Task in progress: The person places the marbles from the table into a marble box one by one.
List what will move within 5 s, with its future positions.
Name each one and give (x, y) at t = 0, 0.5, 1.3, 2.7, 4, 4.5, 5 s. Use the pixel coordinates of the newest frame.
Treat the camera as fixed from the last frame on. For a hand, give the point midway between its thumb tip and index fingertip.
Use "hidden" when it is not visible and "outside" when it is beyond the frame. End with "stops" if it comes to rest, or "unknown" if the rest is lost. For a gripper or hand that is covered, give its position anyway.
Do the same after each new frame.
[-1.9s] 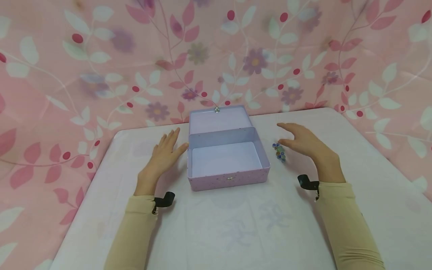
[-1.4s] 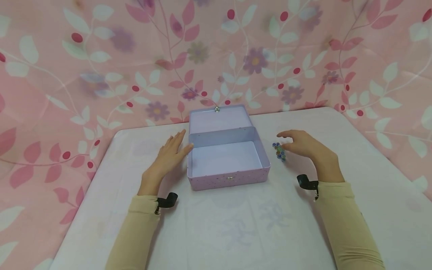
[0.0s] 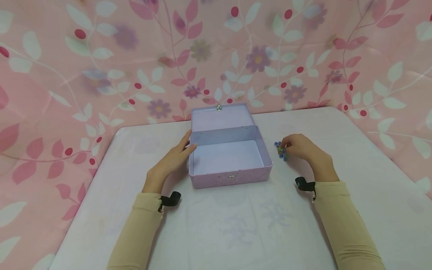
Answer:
green glass marble: hidden (283, 147) (283, 145) (275, 137) (242, 155) stops
right hand: (284, 149) (285, 150) (283, 147) (271, 140) (238, 159) stops

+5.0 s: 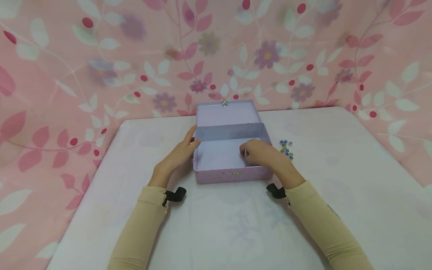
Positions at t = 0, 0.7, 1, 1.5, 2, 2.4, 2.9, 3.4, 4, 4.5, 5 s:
right hand: (244, 157) (240, 151) (244, 146) (265, 133) (282, 131) (290, 133) (289, 141) (289, 142) (290, 144) (289, 141) (283, 138)

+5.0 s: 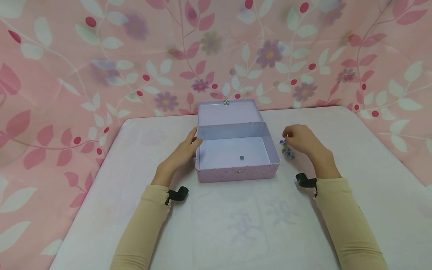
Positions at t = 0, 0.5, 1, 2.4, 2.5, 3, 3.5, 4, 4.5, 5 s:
blue-green glass marble: (288, 136) (283, 133) (273, 130) (251, 151) (250, 151) (249, 155) stops
right hand: (284, 137) (280, 134) (270, 131) (247, 154) (248, 154) (247, 156) (246, 155) (246, 151) stops

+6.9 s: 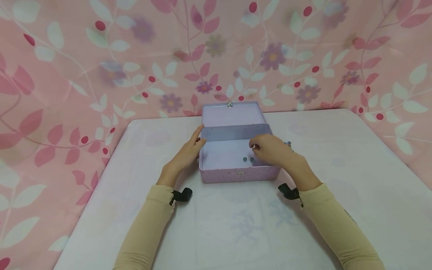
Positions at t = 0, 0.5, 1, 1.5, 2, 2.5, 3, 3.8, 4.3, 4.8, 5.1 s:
dark blue glass marble: (289, 143) (289, 143) (289, 143) (289, 143) (288, 143) (289, 142) (293, 140) (291, 131) (275, 130) (259, 141) (256, 145)
right hand: (251, 149) (261, 137) (279, 132) (289, 134) (291, 142) (291, 142) (291, 144) (287, 133) (272, 133) (256, 144) (252, 149)

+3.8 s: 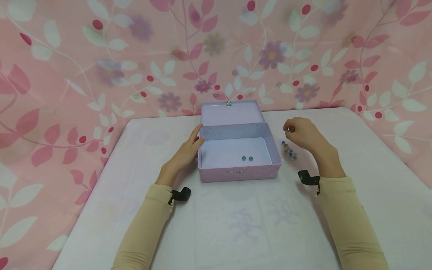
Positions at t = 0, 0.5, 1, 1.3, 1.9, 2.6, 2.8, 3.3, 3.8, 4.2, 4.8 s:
dark blue glass marble: (290, 130) (273, 129) (257, 140) (253, 144) (252, 149) (249, 150) (248, 150) stops
right hand: (286, 132) (270, 132) (255, 143) (251, 148) (250, 154) (250, 153) (250, 149) (258, 138) (278, 130) (281, 136) (281, 143)

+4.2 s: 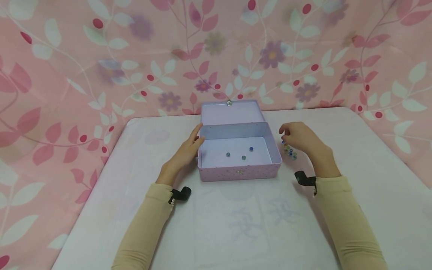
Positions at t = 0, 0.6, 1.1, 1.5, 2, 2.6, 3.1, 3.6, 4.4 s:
yellowish glass marble: hidden hidden (284, 144) (283, 143) (280, 135) (277, 132) (275, 129) (272, 131) (270, 131)
right hand: (281, 135) (281, 142) (281, 143) (281, 142) (277, 136) (273, 133) (272, 131) (268, 133) (265, 133)

